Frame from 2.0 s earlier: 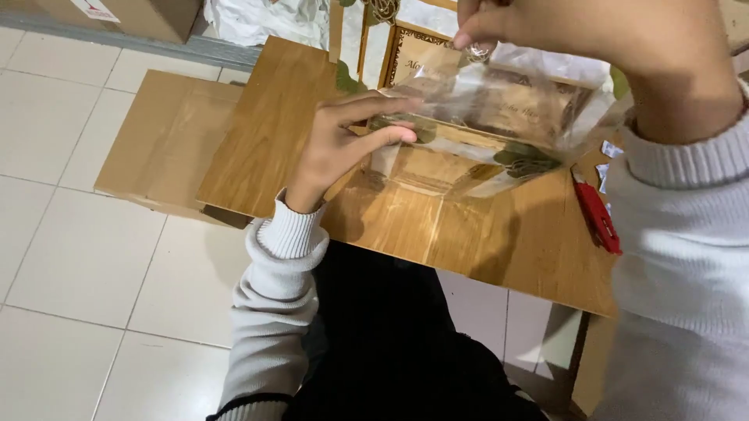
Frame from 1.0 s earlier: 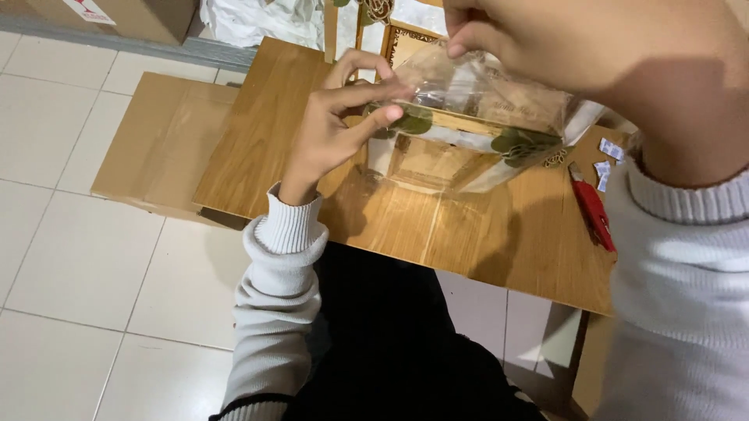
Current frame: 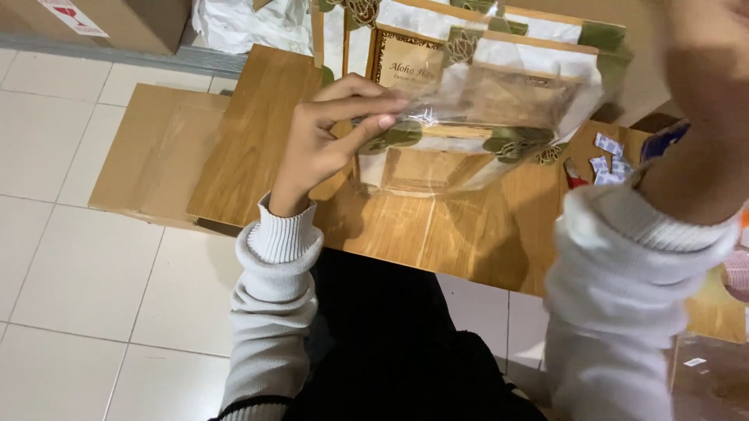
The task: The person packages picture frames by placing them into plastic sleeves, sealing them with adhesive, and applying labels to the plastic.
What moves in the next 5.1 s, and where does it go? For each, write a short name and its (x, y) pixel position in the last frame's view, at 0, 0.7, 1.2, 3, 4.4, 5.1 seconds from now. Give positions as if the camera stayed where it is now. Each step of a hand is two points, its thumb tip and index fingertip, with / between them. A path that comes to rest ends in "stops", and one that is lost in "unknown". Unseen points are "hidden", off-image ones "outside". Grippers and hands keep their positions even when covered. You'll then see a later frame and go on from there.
left hand: (392, 120)/(400, 97) (392, 127)/(405, 116) (394, 127)/(407, 115) (418, 130)/(432, 95) (419, 152)/(439, 128) (426, 157)/(448, 115)
right hand: (564, 7)/(563, 19) (592, 162)/(539, 110) (537, 172)/(471, 120) (602, 5)/outside (491, 110)/(508, 84) (451, 126)/(492, 59)

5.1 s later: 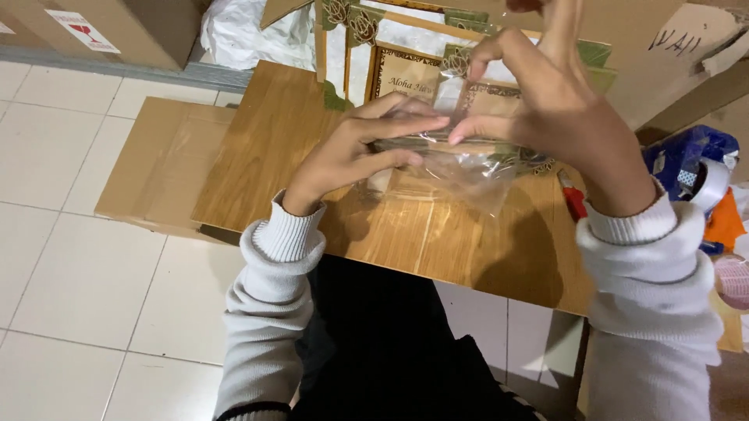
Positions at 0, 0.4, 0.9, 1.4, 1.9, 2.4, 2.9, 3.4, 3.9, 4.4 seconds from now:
left hand: (422, 162)/(441, 123) (426, 160)/(448, 125) (429, 149)/(451, 123) (427, 158)/(435, 155) (427, 150)/(441, 144) (428, 151)/(448, 129) (431, 154)/(448, 132) (430, 124)/(460, 121) (435, 111)/(461, 105) (442, 125)/(445, 126)
right hand: (445, 134)/(482, 72) (457, 125)/(509, 61) (509, 183)/(511, 120) (501, 94)/(505, 94) (511, 105)/(528, 95) (514, 122)/(538, 116) (518, 117)/(498, 79) (503, 76)/(483, 76) (510, 76)/(490, 78) (514, 129)/(493, 124)

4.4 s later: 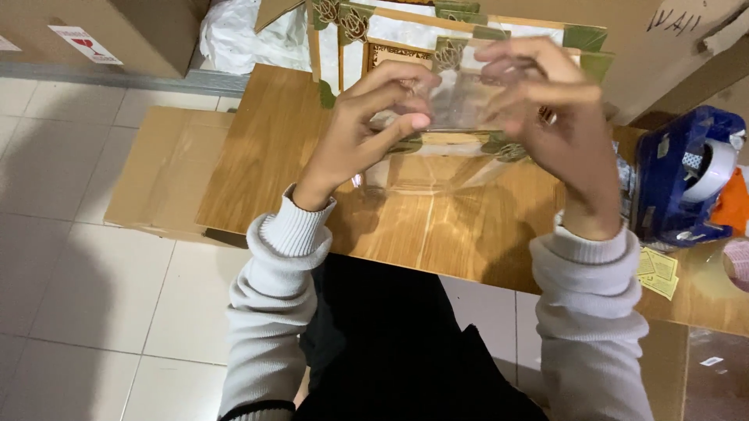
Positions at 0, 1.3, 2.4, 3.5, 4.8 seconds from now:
left hand: (429, 118)/(434, 118) (495, 55)/(499, 7) (488, 32)/(492, 19) (419, 119)/(418, 30) (424, 118)/(434, 87)
right hand: (500, 118)/(481, 114) (516, 146)/(474, 131) (536, 141)/(530, 132) (502, 113)/(515, 82) (489, 108)/(493, 84)

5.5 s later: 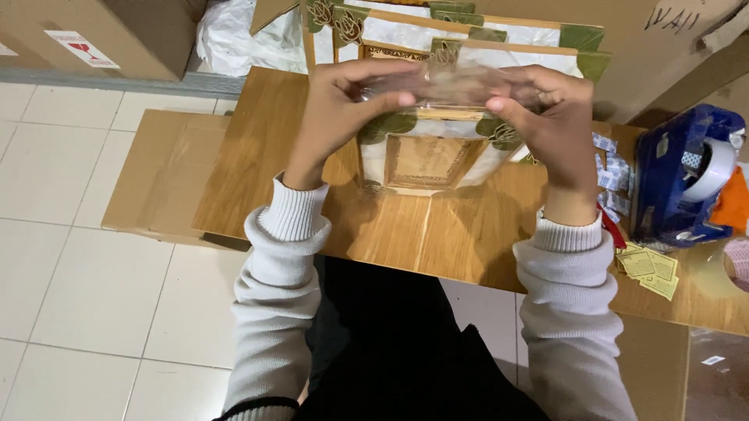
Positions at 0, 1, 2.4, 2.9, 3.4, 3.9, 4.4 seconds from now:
picture frame in clear plastic sleeve: (433, 143) (433, 153) (441, 161) (438, 168) (409, 151) (384, 213) (343, 212)
left hand: (412, 100)/(413, 65) (420, 96)/(414, 98) (429, 105)/(436, 73) (436, 108)/(433, 103) (404, 68)/(404, 68) (372, 268)/(390, 254) (355, 307)/(368, 295)
right hand: (484, 99)/(487, 75) (510, 95)/(504, 83) (512, 89)/(507, 87) (510, 105)/(514, 107) (473, 63)/(480, 68) (447, 245)/(434, 246) (396, 284)/(392, 283)

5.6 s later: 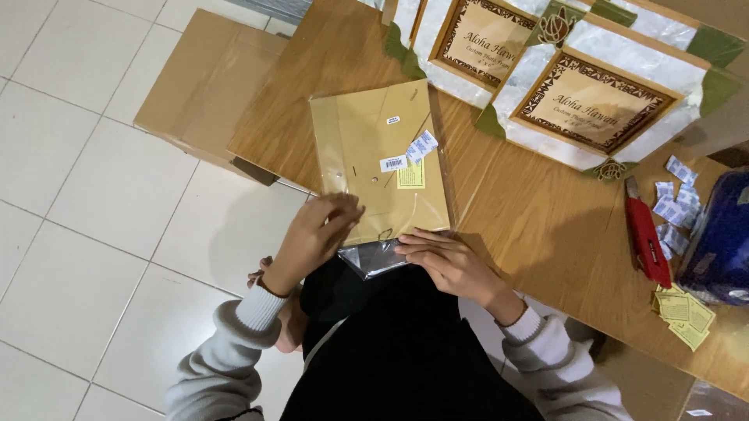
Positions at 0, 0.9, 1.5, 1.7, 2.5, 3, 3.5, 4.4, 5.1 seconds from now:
picture frame in clear plastic sleeve: (382, 166) (384, 168) (382, 165) (381, 163) (377, 156) (379, 156) (394, 188) (409, 200) (424, 193)
left hand: (357, 223)/(362, 210) (350, 247)/(361, 237) (360, 231)/(356, 231) (361, 231)/(355, 213) (372, 235)/(368, 221) (382, 236)/(389, 220) (351, 257)/(365, 245) (329, 200)/(355, 198) (367, 182)/(369, 172)
right hand: (413, 256)/(405, 260) (405, 242)/(401, 243) (400, 225)/(398, 225) (401, 222)/(402, 223) (392, 204)/(413, 178) (392, 204)/(412, 179) (398, 255)/(409, 227) (427, 232)/(435, 207) (463, 206)/(466, 185)

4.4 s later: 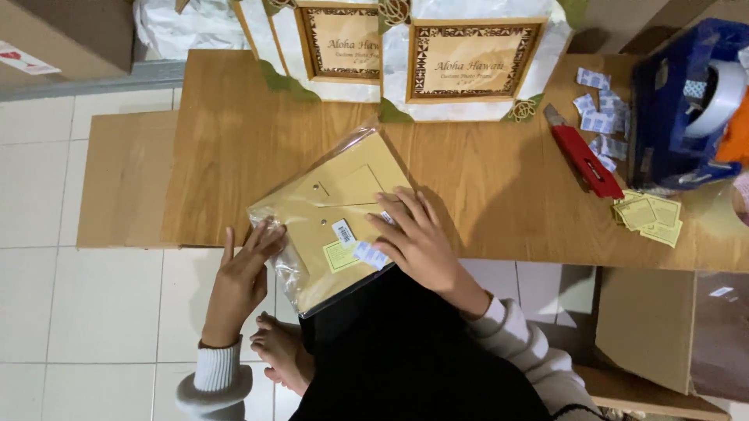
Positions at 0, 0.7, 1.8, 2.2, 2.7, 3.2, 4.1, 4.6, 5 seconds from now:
picture frame in clear plastic sleeve: (339, 222) (352, 210) (355, 218) (356, 219) (352, 218) (355, 222) (364, 223) stops
left hand: (264, 255)/(288, 243) (295, 222)/(293, 212) (293, 225)/(277, 198) (292, 228)/(279, 199) (290, 216)/(293, 201) (293, 216)/(297, 189) stops
right hand: (368, 245)/(366, 219) (392, 207)/(387, 186) (345, 192)/(332, 180) (315, 211)/(305, 202) (323, 215)/(301, 207) (328, 210)/(318, 216) outside/(724, 163) (688, 136)/(709, 153) (688, 155)/(719, 151)

